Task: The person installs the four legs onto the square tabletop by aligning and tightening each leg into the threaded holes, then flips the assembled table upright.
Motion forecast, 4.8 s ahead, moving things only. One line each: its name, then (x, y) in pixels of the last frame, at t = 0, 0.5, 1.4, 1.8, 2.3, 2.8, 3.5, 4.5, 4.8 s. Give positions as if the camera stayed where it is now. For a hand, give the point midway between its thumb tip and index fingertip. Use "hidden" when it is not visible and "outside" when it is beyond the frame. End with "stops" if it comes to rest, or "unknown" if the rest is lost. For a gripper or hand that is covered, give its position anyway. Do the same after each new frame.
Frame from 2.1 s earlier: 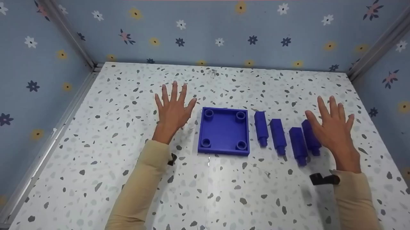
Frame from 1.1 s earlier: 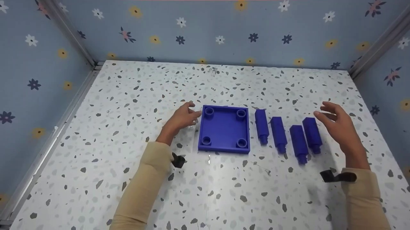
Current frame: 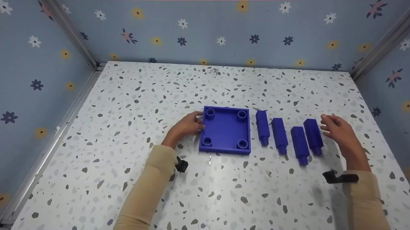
blue square table leg: (313, 136) (313, 136) (313, 136) (315, 136) (314, 133) (311, 128) (302, 122) (282, 120) (274, 120)
right hand: (318, 113) (314, 116) (308, 123) (311, 123) (312, 122) (310, 117) (301, 111) (280, 106) (272, 105)

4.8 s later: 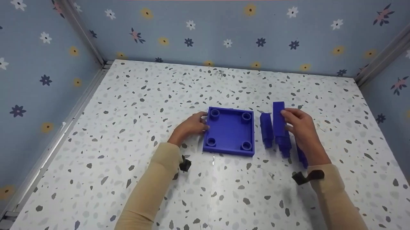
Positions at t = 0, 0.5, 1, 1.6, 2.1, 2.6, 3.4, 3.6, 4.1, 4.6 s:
blue square table leg: (279, 122) (267, 119) (255, 114) (242, 109) (235, 105) (227, 104) (220, 101) (218, 102) (216, 103) (216, 105)
right hand: (277, 107) (265, 105) (255, 101) (243, 97) (236, 94) (228, 93) (220, 92) (218, 93) (215, 94) (216, 97)

